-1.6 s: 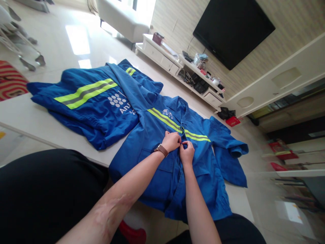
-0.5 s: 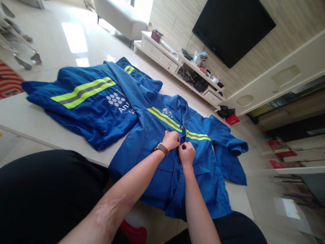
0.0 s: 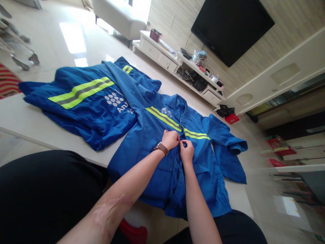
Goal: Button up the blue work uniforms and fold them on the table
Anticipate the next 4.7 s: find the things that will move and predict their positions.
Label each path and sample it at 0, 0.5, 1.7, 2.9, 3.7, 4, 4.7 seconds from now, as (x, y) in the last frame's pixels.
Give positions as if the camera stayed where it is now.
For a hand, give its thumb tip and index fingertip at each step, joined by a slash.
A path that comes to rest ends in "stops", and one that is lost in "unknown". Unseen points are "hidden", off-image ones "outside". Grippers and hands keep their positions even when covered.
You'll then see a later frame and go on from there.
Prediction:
blue work jacket with reflective stripes: (177, 153) (177, 152) (177, 152) (173, 145) (175, 147) stops
left hand: (178, 140)/(179, 142) (179, 142)/(180, 139) (179, 141)/(182, 140) (178, 126)/(179, 125) (176, 126)/(181, 121) (178, 127)/(181, 122) (179, 127)/(181, 123)
right hand: (182, 142)/(181, 142) (182, 140)/(181, 142) (182, 139)/(182, 142) (185, 129)/(182, 128) (181, 128)/(180, 127) stops

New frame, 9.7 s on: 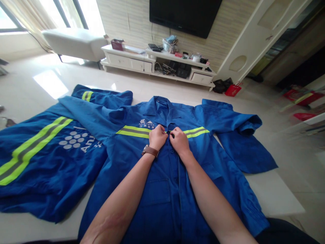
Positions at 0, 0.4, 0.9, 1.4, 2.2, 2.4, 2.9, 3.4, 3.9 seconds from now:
right hand: (171, 134)/(169, 136) (171, 135)/(168, 137) (171, 136)/(167, 136) (172, 135)/(167, 136) (171, 135)/(167, 133) (172, 136)/(167, 133) (171, 136)/(167, 137) (171, 138)/(167, 138) (172, 136)/(168, 126)

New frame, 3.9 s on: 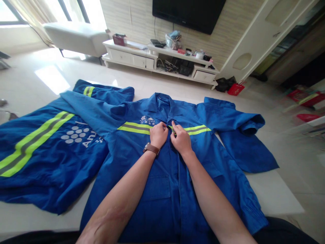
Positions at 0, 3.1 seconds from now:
blue work jacket with reflective stripes: (172, 157) (168, 170)
left hand: (165, 128)/(166, 128) (181, 214)/(189, 194)

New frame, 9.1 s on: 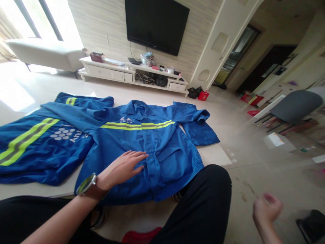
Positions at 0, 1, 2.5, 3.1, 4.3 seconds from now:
blue work jacket with reflective stripes: (145, 146) (145, 143) (145, 146) (145, 147) (150, 151)
left hand: (143, 167)/(150, 156) (113, 164)/(119, 155) (104, 129)/(108, 126) (105, 143)/(110, 134) (85, 105)/(86, 103)
right hand: (254, 193)/(260, 190) (196, 110)/(199, 108) (172, 126)/(173, 121) (172, 128)/(170, 122) (176, 129)/(175, 128)

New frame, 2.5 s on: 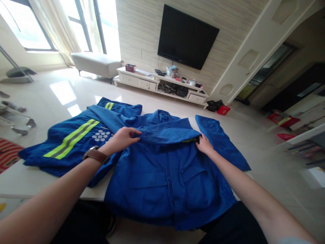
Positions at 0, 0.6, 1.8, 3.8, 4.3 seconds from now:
blue work jacket with reflective stripes: (168, 159) (168, 161) (166, 163) (170, 166) (171, 163)
left hand: (139, 139)/(141, 135) (136, 152)/(140, 143) (123, 112)/(123, 111) (146, 143)/(149, 146) (151, 121)/(152, 118)
right hand: (196, 142)/(197, 136) (197, 145)/(195, 138) (205, 149)/(203, 147) (206, 161)/(203, 153) (213, 163)/(207, 152)

